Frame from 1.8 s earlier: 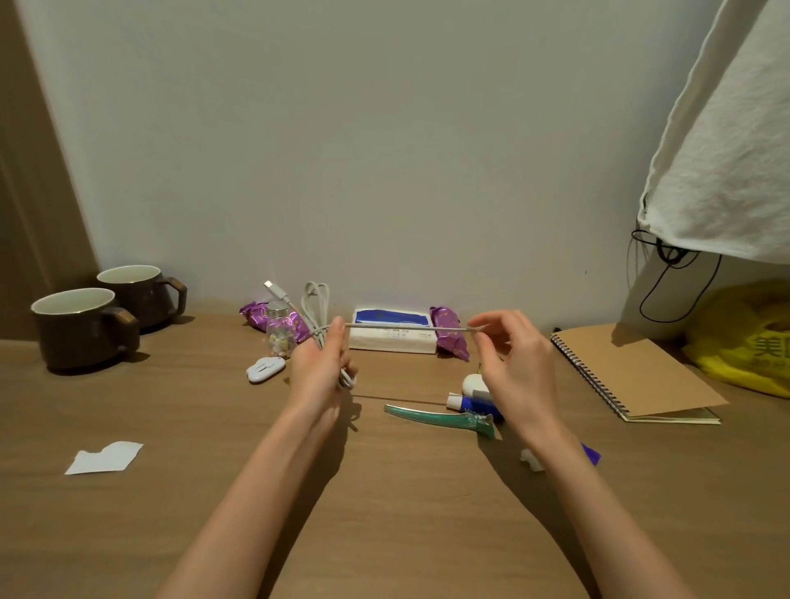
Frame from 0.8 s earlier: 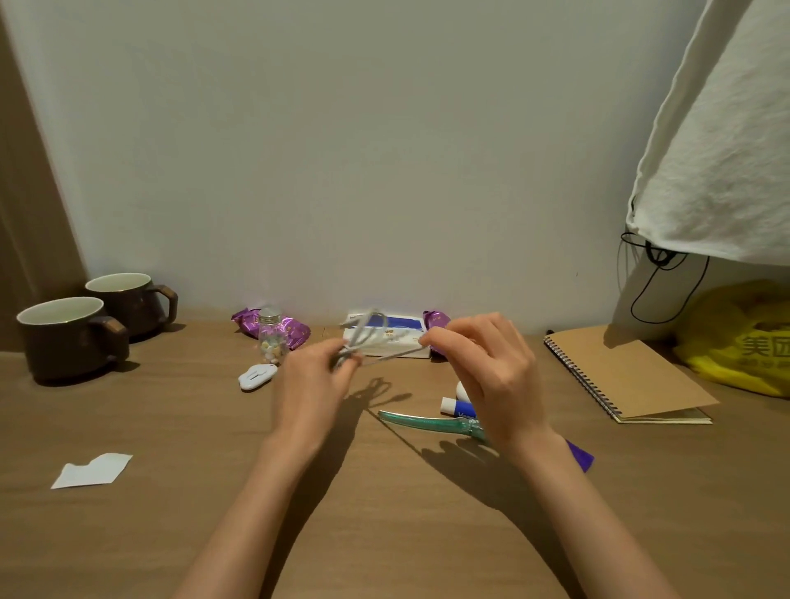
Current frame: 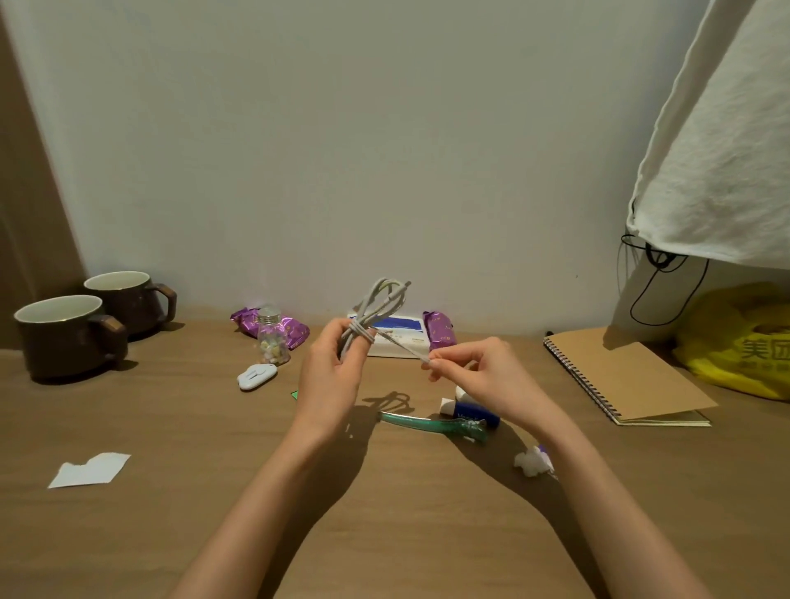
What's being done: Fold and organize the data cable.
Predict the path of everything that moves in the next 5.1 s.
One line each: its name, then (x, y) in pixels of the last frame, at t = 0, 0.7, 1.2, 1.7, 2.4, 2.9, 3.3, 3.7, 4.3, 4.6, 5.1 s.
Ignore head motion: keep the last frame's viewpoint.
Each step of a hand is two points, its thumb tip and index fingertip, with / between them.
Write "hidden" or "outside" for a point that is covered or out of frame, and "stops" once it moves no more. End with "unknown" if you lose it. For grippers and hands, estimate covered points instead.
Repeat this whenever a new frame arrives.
white data cable: (363, 326) (424, 394) (372, 338) (386, 346) (388, 344) (396, 343) (400, 346) (397, 348) (408, 352) (407, 348) (404, 345)
left hand: (369, 328)/(373, 338) (424, 401)/(439, 391) (378, 339)/(382, 347) (389, 345)/(391, 340) (392, 344)/(397, 339) (398, 344)/(406, 341) (400, 351)/(408, 350) (398, 353)/(405, 351) (405, 354)/(414, 352) (400, 353)/(406, 347) (396, 346)/(398, 346)
right hand: (426, 360)/(415, 360) (428, 337)/(416, 338) (394, 360)/(385, 361) (409, 346)/(406, 336) (396, 357)/(396, 336) (408, 345)/(401, 339) (411, 347)/(412, 339) (402, 359)/(407, 340) (411, 363)/(414, 356) (411, 365)/(409, 350) (396, 364)/(398, 349)

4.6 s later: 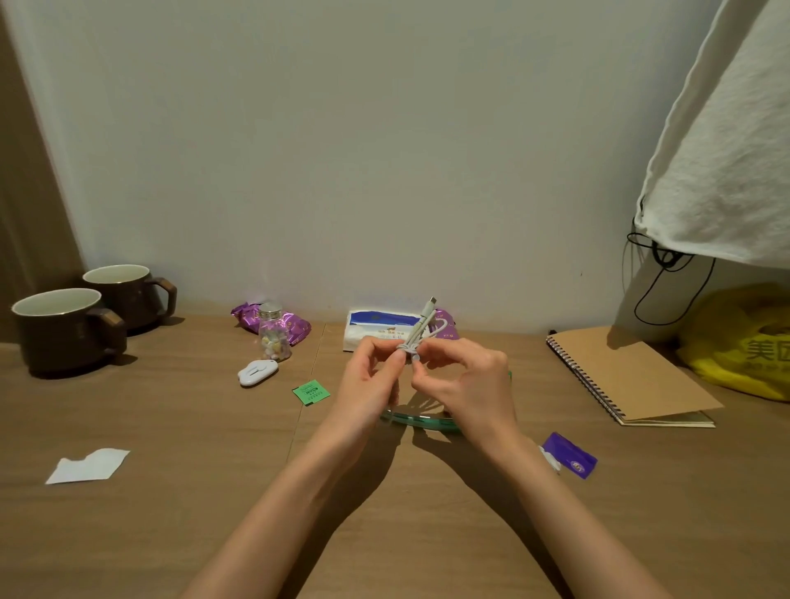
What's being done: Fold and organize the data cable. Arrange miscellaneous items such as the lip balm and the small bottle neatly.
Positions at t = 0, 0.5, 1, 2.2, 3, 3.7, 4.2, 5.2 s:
white data cable: (411, 346) (408, 343) (401, 343) (418, 378) (412, 374) (498, 331) (477, 341) (468, 344)
left hand: (404, 351)/(410, 344) (400, 343)/(402, 343) (396, 345)/(396, 339) (418, 376)/(415, 367) (405, 364)/(395, 357) (392, 340)/(390, 314) (391, 346)/(388, 320) (423, 380)/(427, 353)
right hand: (414, 363)/(413, 348) (399, 362)/(402, 346) (414, 357)/(412, 368) (419, 359)/(427, 360) (412, 379)/(400, 354) (504, 333)/(507, 347) (479, 342)/(484, 348) (463, 363)/(475, 367)

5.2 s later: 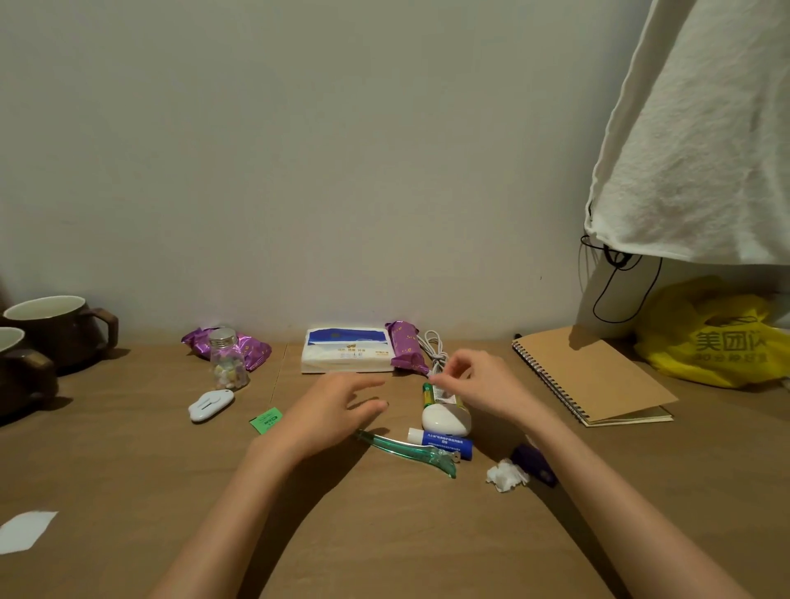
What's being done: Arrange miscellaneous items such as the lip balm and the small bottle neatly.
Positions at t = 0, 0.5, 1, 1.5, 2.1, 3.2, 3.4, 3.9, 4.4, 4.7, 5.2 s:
long green hair clip: (411, 451) (407, 474) (353, 484) (285, 403) (260, 388) (254, 395) (240, 410) stops
white earbuds case: (447, 419) (432, 429) (436, 437) (377, 368) (278, 338) (281, 344) stops
shiny purple foil wrapper: (227, 347) (227, 347) (227, 347) (227, 347) (227, 347) (212, 345) (219, 334) (231, 272) (194, 375) (188, 401) outside
white paper scrap: (23, 532) (23, 532) (23, 532) (23, 532) (23, 532) (23, 532) (23, 532) (23, 532) (23, 532) (27, 526) outside
left hand: (386, 400)/(391, 370) (375, 457)/(395, 445) (323, 469)/(342, 463) (248, 405)/(262, 389) (230, 385)/(238, 371) (237, 393)/(240, 372) (232, 384)/(232, 365) (158, 378)/(164, 362) (46, 526)/(38, 456) (27, 538)/(34, 486) outside
right hand: (428, 377)/(440, 380) (412, 434)/(415, 421) (413, 445)/(411, 420) (361, 388)/(362, 346) (268, 347)/(274, 321) (239, 345)/(251, 341) (240, 327)/(251, 326) (263, 269)/(269, 262) (235, 369)/(237, 357) (230, 393)/(233, 380) outside

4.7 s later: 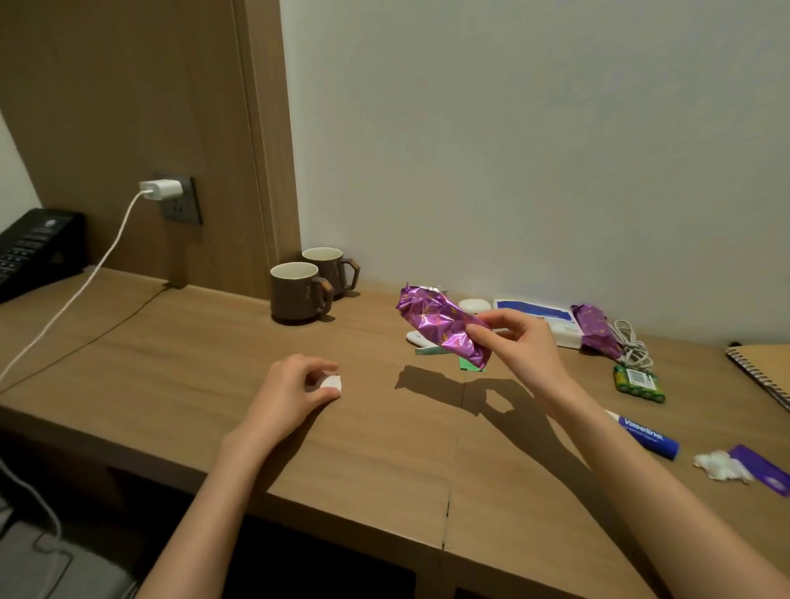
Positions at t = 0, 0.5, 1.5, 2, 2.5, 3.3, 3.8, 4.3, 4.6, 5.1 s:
long green hair clip: (432, 351) (432, 351) (432, 351) (432, 351) (432, 351) (476, 342) (543, 345) (568, 346) stops
shiny purple foil wrapper: (442, 324) (377, 431) outside outside outside hidden hidden hidden hidden hidden
white paper scrap: (330, 384) (263, 442) outside hidden hidden hidden hidden hidden hidden hidden
blue Vaseline lip balm: (644, 436) (644, 436) (644, 436) (644, 436) (644, 436) (617, 416) (636, 369) (640, 363) (640, 363) (496, 313)
left hand: (340, 388)/(340, 360) (282, 443)/(292, 439) outside outside/(254, 596) (377, 441)/(398, 405) (468, 344)/(469, 330) (537, 341)/(540, 331) (560, 341)/(558, 333) (534, 326)/(527, 316) (450, 324)/(415, 296)
right hand: (469, 324)/(468, 317) (413, 429)/(417, 423) outside outside (487, 455)/(463, 421) (603, 416)/(603, 406) (613, 369)/(615, 356) (618, 364)/(622, 347) (619, 362)/(621, 345) (490, 313)/(495, 305)

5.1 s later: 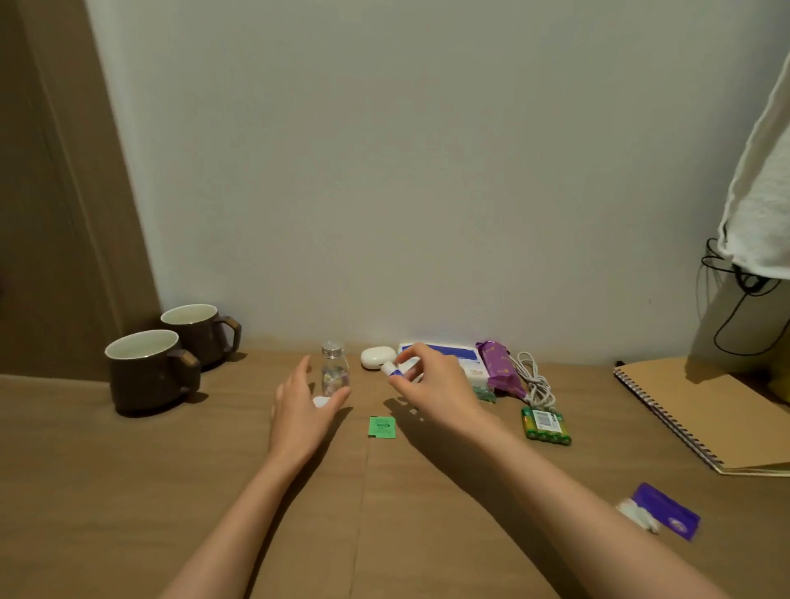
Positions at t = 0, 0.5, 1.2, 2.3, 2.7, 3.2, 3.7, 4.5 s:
blue Vaseline lip balm: (395, 373) (361, 380) (371, 366) (381, 379) (388, 378) stops
small glass pill bottle: (334, 368) (335, 369) (320, 365) (310, 363) stops
small flat white oval cutter: (321, 401) (321, 401) (321, 401) (325, 405) (345, 398) (375, 381) (376, 374) (374, 375)
left hand: (349, 387)/(307, 356) (345, 380)/(334, 361) (332, 378)/(319, 363) (336, 400)/(338, 366) (349, 398)/(343, 394) (379, 392)/(374, 369) (378, 379)/(371, 363) (325, 383)/(293, 361)
right hand: (389, 372)/(395, 361) (359, 381)/(365, 375) (363, 363)/(372, 359) (367, 380)/(373, 369) (378, 377)/(379, 369) (394, 386)/(387, 363) (390, 384)/(389, 364) (371, 418)/(367, 400)

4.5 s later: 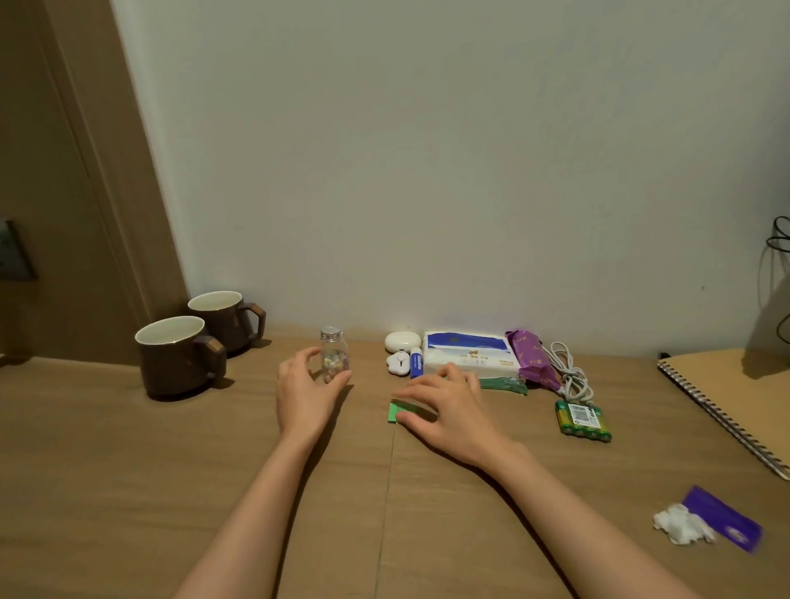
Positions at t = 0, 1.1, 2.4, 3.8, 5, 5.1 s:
small glass pill bottle: (333, 354) (374, 322) stops
green battery pack: (583, 420) (583, 420) (582, 423) (353, 376) (372, 357) (378, 356)
small green sachet: (399, 411) (439, 399) (446, 401) stops
left hand: (349, 371)/(317, 348) (384, 339)/(366, 323) (587, 439)/(567, 393) (367, 376)/(328, 371) (373, 356)/(363, 332) (391, 350)/(383, 329)
right hand: (396, 408)/(392, 389) (441, 397)/(433, 383) (592, 449)/(589, 408) (454, 374)/(451, 350) (466, 371)/(460, 352) (483, 358)/(475, 343)

